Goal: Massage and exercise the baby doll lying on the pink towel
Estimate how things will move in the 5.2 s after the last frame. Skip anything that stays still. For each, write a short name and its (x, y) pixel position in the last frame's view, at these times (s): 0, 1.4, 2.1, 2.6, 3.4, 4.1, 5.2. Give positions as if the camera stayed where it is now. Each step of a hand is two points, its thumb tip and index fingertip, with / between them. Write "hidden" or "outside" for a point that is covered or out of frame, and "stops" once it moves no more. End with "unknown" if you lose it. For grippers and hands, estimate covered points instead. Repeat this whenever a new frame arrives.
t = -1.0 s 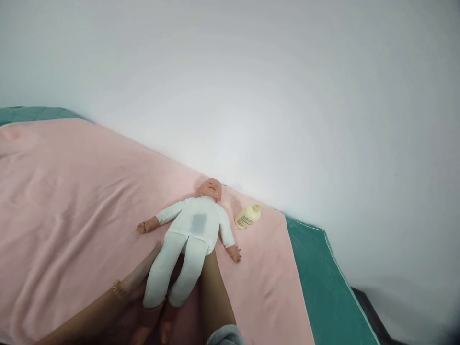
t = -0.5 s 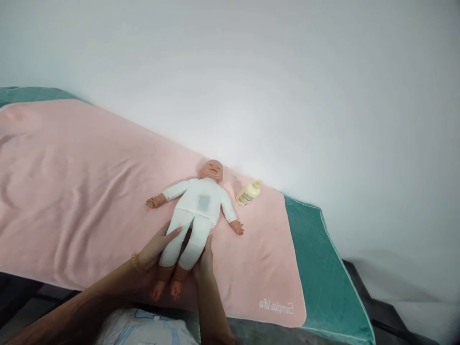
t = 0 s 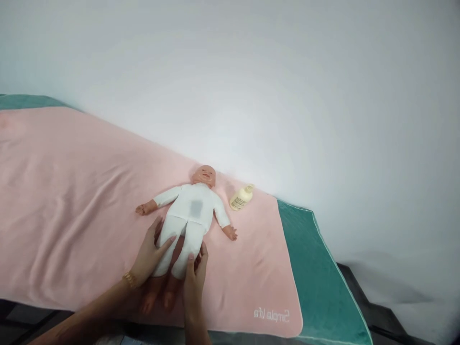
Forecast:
baby doll with white cloth body: (190, 217) (199, 207) stops

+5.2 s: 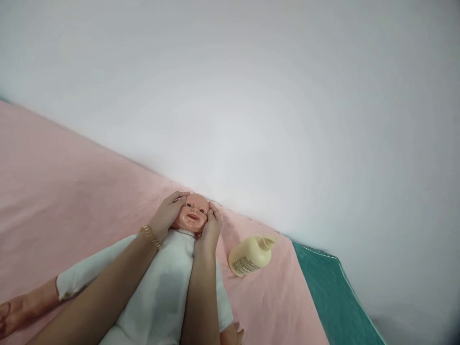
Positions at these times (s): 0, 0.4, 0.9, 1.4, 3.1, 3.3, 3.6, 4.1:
baby doll with white cloth body: (165, 287) (163, 287) (163, 286) (164, 288) (162, 291) (158, 301) (156, 304) (160, 294)
left hand: (192, 194)/(191, 196) (197, 200)/(189, 197) (190, 195)/(190, 195) (199, 201)/(190, 197) unknown
right hand: (209, 207)/(209, 202) (202, 203)/(208, 202) (208, 208)/(208, 202) (200, 203)/(208, 202) (208, 207)/(208, 201) (214, 210)/(207, 204) (195, 226)/(210, 210) (201, 224)/(211, 209)

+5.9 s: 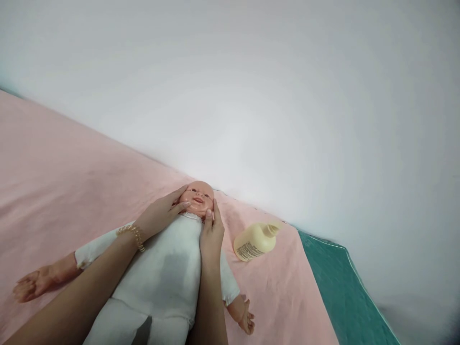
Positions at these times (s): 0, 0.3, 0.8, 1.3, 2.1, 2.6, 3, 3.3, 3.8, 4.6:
left hand: (189, 199)/(187, 185) (191, 199)/(189, 185) (191, 202)/(189, 183) (189, 199)/(187, 184) (188, 199)/(188, 183) (195, 206)/(190, 185) (189, 198)/(190, 183) (193, 200)/(190, 184) (189, 201)/(189, 183) (242, 215)/(226, 234)
right hand: (211, 208)/(215, 197) (204, 208)/(214, 198) (209, 208)/(215, 198) (200, 209)/(215, 198) (213, 208)/(215, 198) (200, 210)/(215, 199) (212, 208)/(215, 199) (200, 209)/(215, 199) (210, 208)/(215, 198) (299, 239)/(289, 219)

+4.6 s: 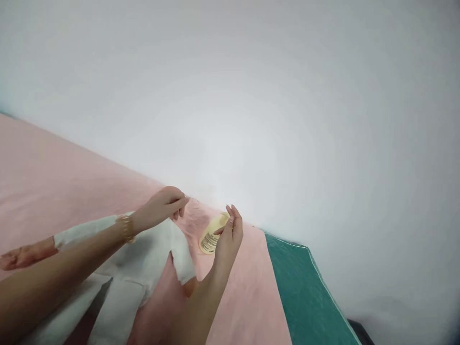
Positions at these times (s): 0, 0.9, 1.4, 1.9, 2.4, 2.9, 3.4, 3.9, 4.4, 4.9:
baby doll with white cloth body: (140, 261) (140, 261) (140, 261) (140, 261) (126, 256) (130, 258) stops
right hand: (234, 216)/(232, 205) (227, 220)/(235, 210) (196, 206)/(204, 196) (160, 217)/(145, 204) (106, 241)/(121, 218) (138, 238)/(163, 218) (168, 233)/(173, 221) (109, 266)/(106, 242) (132, 241)/(155, 217) (170, 243)/(175, 228)

